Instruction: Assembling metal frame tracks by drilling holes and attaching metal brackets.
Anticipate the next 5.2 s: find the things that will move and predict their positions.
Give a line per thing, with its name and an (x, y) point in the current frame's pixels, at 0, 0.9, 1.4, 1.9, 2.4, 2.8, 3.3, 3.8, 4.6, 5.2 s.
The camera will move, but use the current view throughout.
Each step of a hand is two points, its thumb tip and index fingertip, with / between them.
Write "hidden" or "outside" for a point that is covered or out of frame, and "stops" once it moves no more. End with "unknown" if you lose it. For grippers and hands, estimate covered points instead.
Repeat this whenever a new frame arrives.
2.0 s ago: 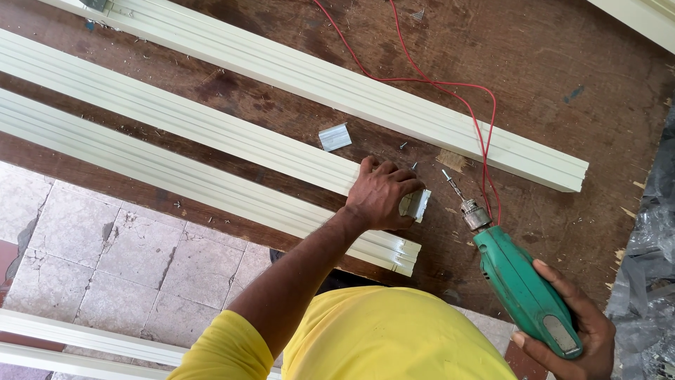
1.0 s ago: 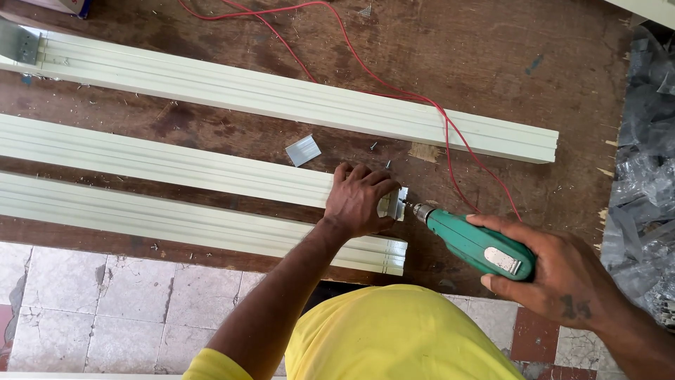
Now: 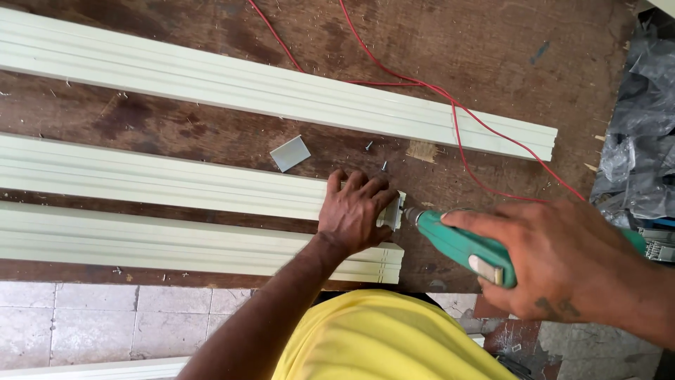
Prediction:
green electric drill: (466, 248) (457, 238) (503, 262) (507, 270) (489, 276) (488, 280) (485, 281) (492, 309) (503, 310) (484, 289)
small screw: (401, 210) hidden hidden hidden (443, 240) (443, 240) (443, 240) (443, 240) (443, 240) hidden
small screw: (368, 146) (368, 146) (368, 146) (368, 146) (361, 154) (354, 162) (345, 174) (396, 230) (423, 229) (418, 232)
left hand: (388, 234)/(393, 191) (389, 232)/(394, 189) (392, 232)/(393, 188) (391, 233)/(392, 180) (381, 155)/(367, 149) (370, 148)/(360, 148) (344, 176)/(345, 173) (378, 216)/(378, 218) (400, 241)/(384, 186) (406, 232)/(396, 181)
right hand: (495, 291)/(459, 221) (488, 278)/(453, 216) (518, 310)/(502, 239) (509, 311)/(508, 249) (498, 315)/(491, 256) (492, 318)/(489, 253) (490, 317)/(487, 257) (498, 348)/(499, 283) (499, 347)/(506, 279) (481, 327)/(485, 261)

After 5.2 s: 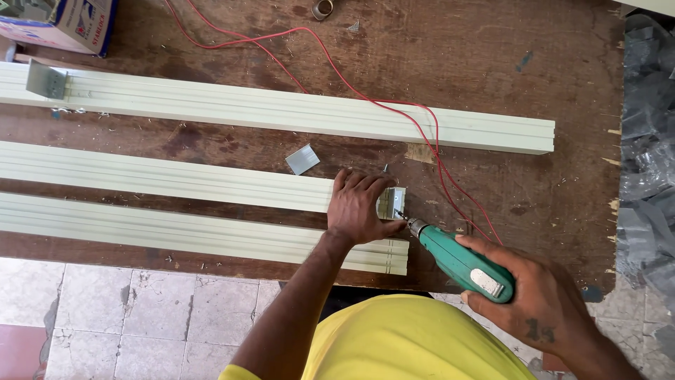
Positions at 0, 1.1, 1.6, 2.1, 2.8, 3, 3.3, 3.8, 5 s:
green electric drill: (464, 264) (433, 252) (429, 249) (427, 243) (479, 250) (499, 263) (488, 263) (533, 229) (488, 262)
small screw: (399, 212) (394, 195) (392, 195) hidden hidden hidden hidden hidden hidden
small screw: (385, 168) (385, 168) (385, 168) (385, 168) (385, 168) (385, 168) (389, 157) (396, 136) (418, 211)
left hand: (402, 226)/(390, 181) (383, 215)/(391, 183) (383, 213)/(391, 183) (384, 216)/(391, 185) (389, 217)/(398, 181) (386, 179)/(385, 166) (399, 168)/(389, 158) (392, 130)/(397, 134) (414, 226)/(394, 162)
right hand: (462, 298)/(466, 240) (438, 290)/(425, 231) (432, 288)/(421, 229) (432, 281)/(424, 217) (489, 291)/(476, 238) (501, 293)/(499, 245) (492, 292)/(486, 245) (543, 266)/(539, 210) (485, 295)/(487, 234)

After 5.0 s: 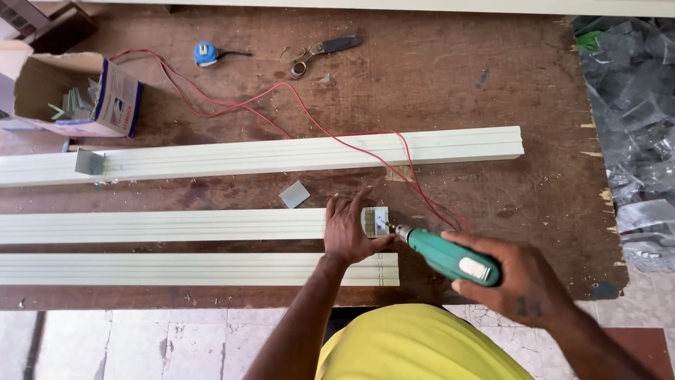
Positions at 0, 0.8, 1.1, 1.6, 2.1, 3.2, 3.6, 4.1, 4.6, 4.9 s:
green electric drill: (451, 256) (431, 249) (424, 251) (424, 276) (415, 261) (425, 274) (415, 266) (425, 248) (466, 253) (468, 262)
left hand: (396, 240)/(367, 187) (389, 235)/(370, 192) (376, 252)/(369, 212) (366, 241)/(365, 204) (366, 234)/(366, 201) (367, 236)/(365, 201) (367, 240)/(364, 205) (367, 245)/(362, 207) (301, 200)/(289, 191) (316, 209)/(308, 202)
right hand: (454, 288)/(447, 232) (432, 279)/(426, 230) (435, 280)/(418, 230) (444, 296)/(417, 275) (423, 286)/(407, 259) (446, 293)/(417, 270) (433, 289)/(414, 260) (440, 283)/(415, 235) (478, 276)/(473, 254) (478, 283)/(471, 258)

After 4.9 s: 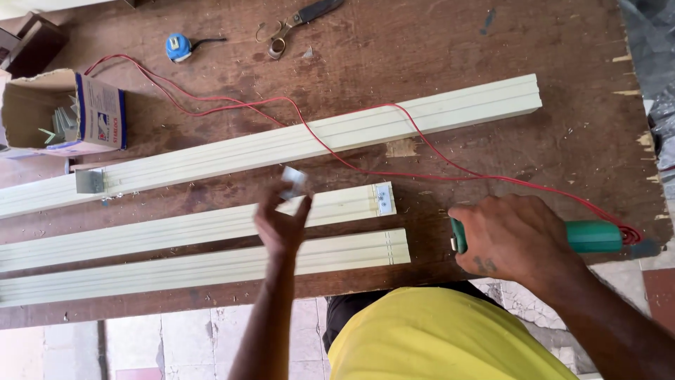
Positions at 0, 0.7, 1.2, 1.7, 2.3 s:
metal angle bracket: (292, 182) (397, 250) stops
left hand: (308, 195)/(298, 189) (374, 245)/(387, 251) (389, 268)/(385, 224) (396, 273)/(383, 222) (397, 272)/(381, 222)
right hand: (473, 255)/(466, 229) (471, 255)/(468, 230) (471, 256)/(472, 236) (477, 255)/(468, 213) (468, 253)/(462, 212)

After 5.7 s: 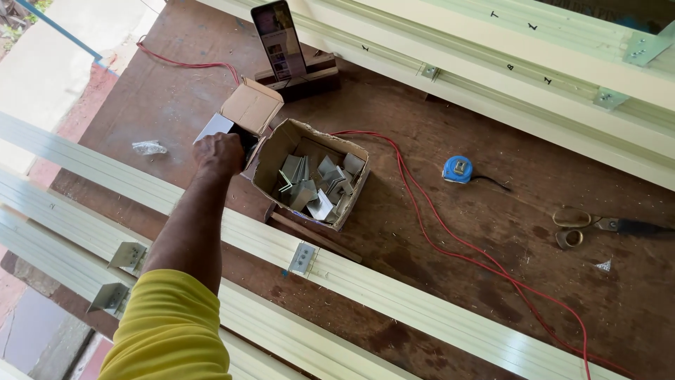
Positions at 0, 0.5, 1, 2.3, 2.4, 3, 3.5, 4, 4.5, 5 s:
small screw: hidden hidden (210, 121) outside outside outside outside outside outside outside
left hand: (234, 154)/(231, 152) (232, 158)/(233, 153) (217, 126)/(218, 121) outside outside outside outside outside outside outside

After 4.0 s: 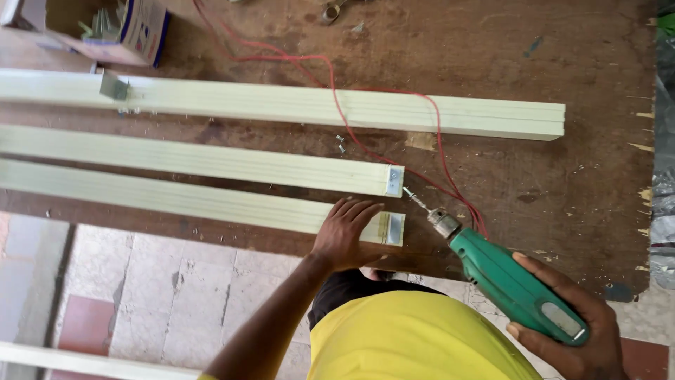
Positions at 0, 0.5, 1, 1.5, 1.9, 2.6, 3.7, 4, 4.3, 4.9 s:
green electric drill: (514, 285) (524, 293) (475, 284) (456, 266) (431, 245) (423, 253) (429, 264) (419, 262) (418, 254) (430, 245)
metal angle bracket: (394, 229) (408, 235) (408, 238) (406, 239) (406, 237) (402, 237) (395, 236) (392, 235) (394, 234) (395, 228)
small screw: (407, 191) (412, 216) (400, 237) (395, 237) (388, 231) hidden hidden hidden hidden hidden
left hand: (384, 255)/(378, 203) (398, 256)/(398, 215) (399, 261)/(399, 218) (399, 260)/(397, 217) (396, 256)/(398, 215) (393, 256)/(397, 215) (390, 252)/(393, 214) (390, 252)/(392, 214) (389, 253)/(394, 214) (387, 247)/(391, 206)
right hand: (515, 329)/(522, 263) (530, 333)/(528, 268) (482, 326)/(479, 260) (465, 305)/(457, 244) (453, 283)/(422, 215) (441, 288)/(417, 229) (435, 289)/(420, 257) (444, 276)/(413, 251) (451, 285)/(419, 240) (456, 274)/(423, 226)

